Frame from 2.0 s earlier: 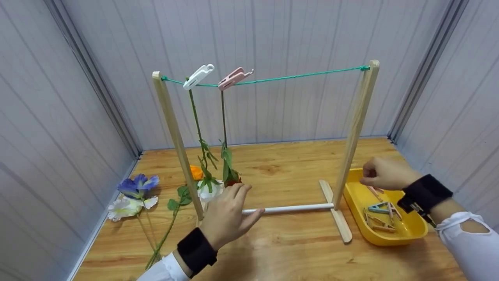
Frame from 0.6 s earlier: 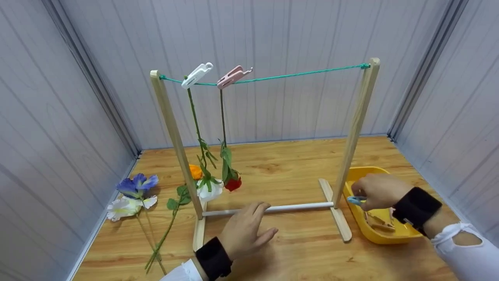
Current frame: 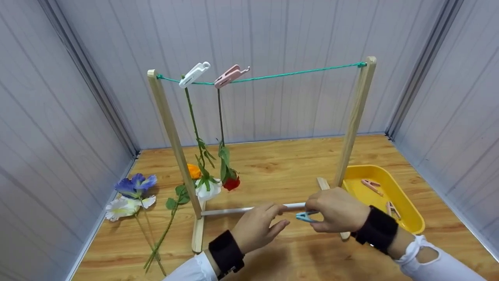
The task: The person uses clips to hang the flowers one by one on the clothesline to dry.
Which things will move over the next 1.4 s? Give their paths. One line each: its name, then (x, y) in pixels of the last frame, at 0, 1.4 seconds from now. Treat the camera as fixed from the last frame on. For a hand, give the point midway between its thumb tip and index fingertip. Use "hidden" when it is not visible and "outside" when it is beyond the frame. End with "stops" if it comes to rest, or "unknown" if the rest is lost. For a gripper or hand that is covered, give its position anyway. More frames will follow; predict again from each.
light blue clothespin: (306, 217) (285, 209)
left hand: (285, 216) (276, 209)
right hand: (307, 217) (292, 213)

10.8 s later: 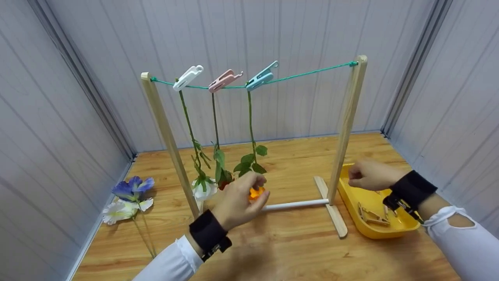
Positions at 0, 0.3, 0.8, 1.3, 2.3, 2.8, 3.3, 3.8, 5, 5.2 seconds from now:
pink clothespin: hidden hidden hidden hidden (346, 198) (306, 213) (286, 215) (286, 210) (284, 218) (283, 218)

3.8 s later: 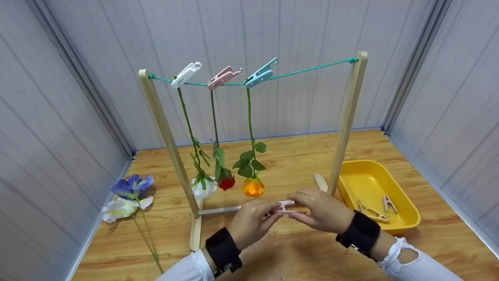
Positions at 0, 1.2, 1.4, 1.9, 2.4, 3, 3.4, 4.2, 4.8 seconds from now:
pink clothespin: (285, 208) (284, 215) (283, 216) (285, 213) (289, 213) (291, 216) stops
blue-purple iris with thin stem: (133, 187) (133, 187) (133, 187) (133, 187) (133, 187) (133, 187) (133, 187) (141, 185) (158, 176)
left hand: (281, 209) (279, 215) (278, 214) (256, 206) (217, 208) (160, 211) (149, 217) (155, 222) (163, 204)
right hand: (286, 206) (288, 217) (288, 219) (291, 218) (294, 218) (297, 221) stops

